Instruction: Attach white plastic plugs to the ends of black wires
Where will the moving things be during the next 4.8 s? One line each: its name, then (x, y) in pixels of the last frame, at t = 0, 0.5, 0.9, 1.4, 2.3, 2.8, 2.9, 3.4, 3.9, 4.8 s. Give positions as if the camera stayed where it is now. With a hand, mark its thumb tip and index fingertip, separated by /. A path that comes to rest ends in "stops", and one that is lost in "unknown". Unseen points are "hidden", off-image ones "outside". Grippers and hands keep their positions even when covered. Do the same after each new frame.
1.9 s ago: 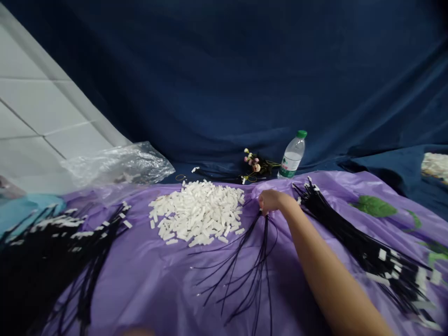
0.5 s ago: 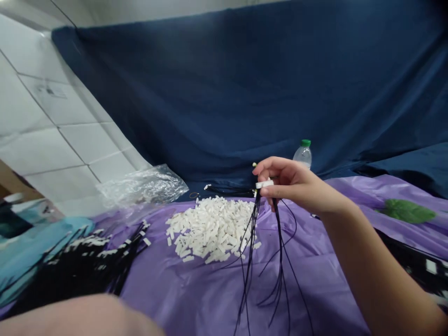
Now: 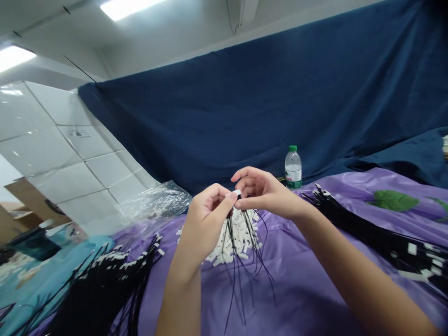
black wire bundle with white connector: (242, 238) (225, 239) (237, 240) (266, 232) (253, 248) (249, 244) (250, 244) (245, 242) (247, 243) (212, 234)
white plastic plug: hidden hidden (238, 190) (242, 188) (228, 192) (220, 195) (220, 195) (224, 196) (228, 196) (185, 185)
left hand: (237, 192)/(237, 203) (217, 197)/(224, 192) (212, 193)/(216, 196) (234, 205)/(234, 206) (234, 199)/(236, 206) (216, 192)/(222, 212) (218, 193)/(223, 213) (222, 193)/(227, 211) (224, 194)/(228, 212) (183, 183)/(190, 195)
right hand: (237, 207)/(234, 182) (237, 228)/(240, 228) (238, 193)/(237, 193) (247, 186)/(243, 191) (231, 202)/(234, 201) (229, 225)/(238, 233) (229, 224)/(238, 231) (231, 217)/(240, 221) (227, 211)/(238, 218) (334, 142)/(307, 174)

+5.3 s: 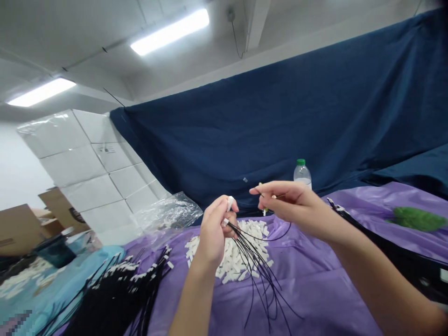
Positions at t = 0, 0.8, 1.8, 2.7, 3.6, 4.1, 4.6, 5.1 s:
white plastic plug: (230, 203) (239, 204) (242, 210) (228, 202) (228, 202) (236, 203) (237, 204) (240, 205)
left hand: (230, 198)/(234, 211) (238, 201)/(243, 217) (243, 204)/(245, 226) (227, 196)/(232, 211) (229, 197)/(234, 211) (238, 199)/(241, 213) (238, 200)/(245, 215) (240, 201)/(248, 217)
right hand: (262, 199)/(252, 197) (257, 204)/(258, 213) (259, 211)/(257, 214) (254, 214)/(252, 215) (276, 189)/(270, 198) (330, 138)/(311, 143) (265, 205)/(262, 207) (264, 207)/(261, 210)

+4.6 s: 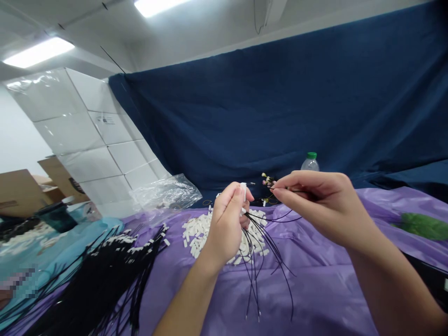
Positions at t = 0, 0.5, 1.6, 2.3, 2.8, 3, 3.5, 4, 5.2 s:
white plastic plug: (243, 189) (247, 191) (249, 192) (250, 192) (244, 188) (234, 185) (233, 183) (235, 185) (238, 187)
left hand: (245, 186)/(250, 203) (248, 186)/(254, 205) (252, 190)/(253, 213) (251, 190)/(254, 214) (245, 185)/(248, 206) (235, 179)/(238, 197) (231, 181)/(234, 193) (232, 182)/(238, 194) (238, 182)/(245, 194)
right hand: (277, 194)/(273, 196) (274, 196)/(271, 198) (273, 192)/(269, 198) (271, 193)/(265, 196) (271, 189)/(267, 182) (288, 194)/(291, 193) (258, 231)/(257, 224) (268, 220)/(269, 227) (343, 135)/(334, 137)

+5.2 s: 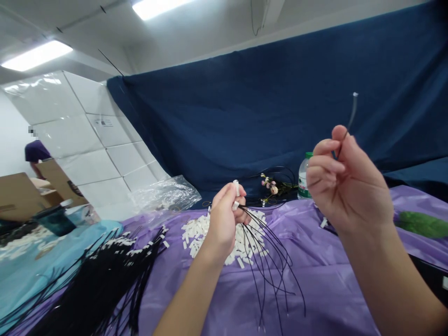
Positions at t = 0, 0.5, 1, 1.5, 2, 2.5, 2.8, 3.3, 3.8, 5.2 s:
white plastic plug: (236, 188) (238, 189) (239, 189) (241, 189) (241, 189) (242, 190) (247, 191) (250, 192) (238, 188) (243, 191)
left hand: (236, 183)/(243, 195) (238, 184)/(246, 200) (240, 184)/(245, 201) (241, 184)/(247, 201) (241, 185)/(247, 201) (245, 185)/(248, 205) (248, 187)/(253, 208) (252, 189)/(255, 210) (239, 184)/(243, 199) (246, 187)/(248, 202)
right hand: (338, 136)/(329, 138) (280, 192)/(284, 202) (278, 194)/(282, 202) (282, 193)/(285, 201) (281, 194)/(284, 203) (286, 197)/(279, 201) (269, 198)/(265, 203) (270, 195)/(264, 200) (272, 211)/(270, 214) (382, 121)/(358, 135)

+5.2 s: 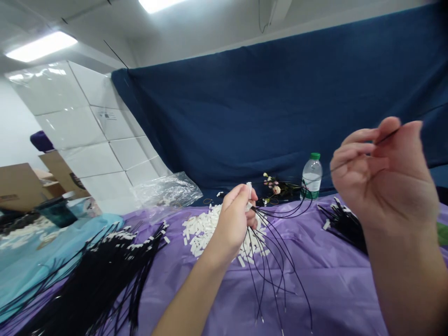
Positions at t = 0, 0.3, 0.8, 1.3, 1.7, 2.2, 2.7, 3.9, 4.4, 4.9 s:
white plastic plug: (249, 189) (247, 189) (250, 189) (251, 189) (251, 189) (251, 189) (253, 188) (256, 189) (249, 188) (233, 183)
left hand: (252, 185)/(254, 200) (251, 184)/(254, 200) (252, 185)/(257, 201) (254, 185)/(258, 202) (252, 185)/(256, 202) (250, 183)/(257, 201) (253, 185)/(258, 204) (258, 187)/(261, 208) (251, 184)/(255, 201) (231, 178)/(238, 189)
right hand: (403, 119)/(377, 133) (299, 184)/(304, 187) (280, 195)/(283, 202) (282, 195)/(284, 202) (286, 195)/(284, 203) (287, 198)/(281, 202) (289, 193)/(284, 196) (277, 190)/(273, 192) (274, 189)/(269, 182) (275, 221)/(279, 231)

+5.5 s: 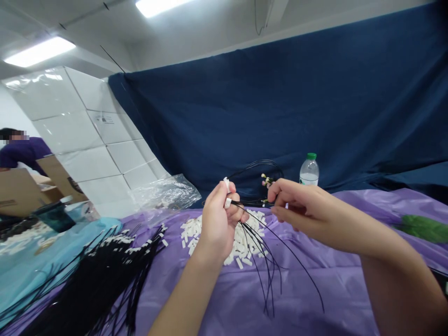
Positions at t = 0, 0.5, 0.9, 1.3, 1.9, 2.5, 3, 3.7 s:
black wire bundle with white connector: (260, 224) (260, 221) (262, 216) (265, 225) (264, 229) (265, 231) stops
white plastic plug: (227, 185) (229, 185) (234, 186) (239, 188) (242, 189) (245, 191) stops
left hand: (226, 180)/(233, 191) (230, 179)/(237, 195) (237, 180)/(243, 197) (240, 182)/(247, 201) (243, 184)/(250, 203) (244, 186)/(250, 206) (251, 188)/(254, 209) (252, 189)/(254, 209)
right hand: (276, 208)/(273, 210) (313, 232)/(297, 230) (408, 121)/(384, 134) (276, 197)/(276, 198) (274, 191)/(271, 194) (274, 192)/(270, 193) (269, 194)/(265, 197) (272, 192)/(262, 197)

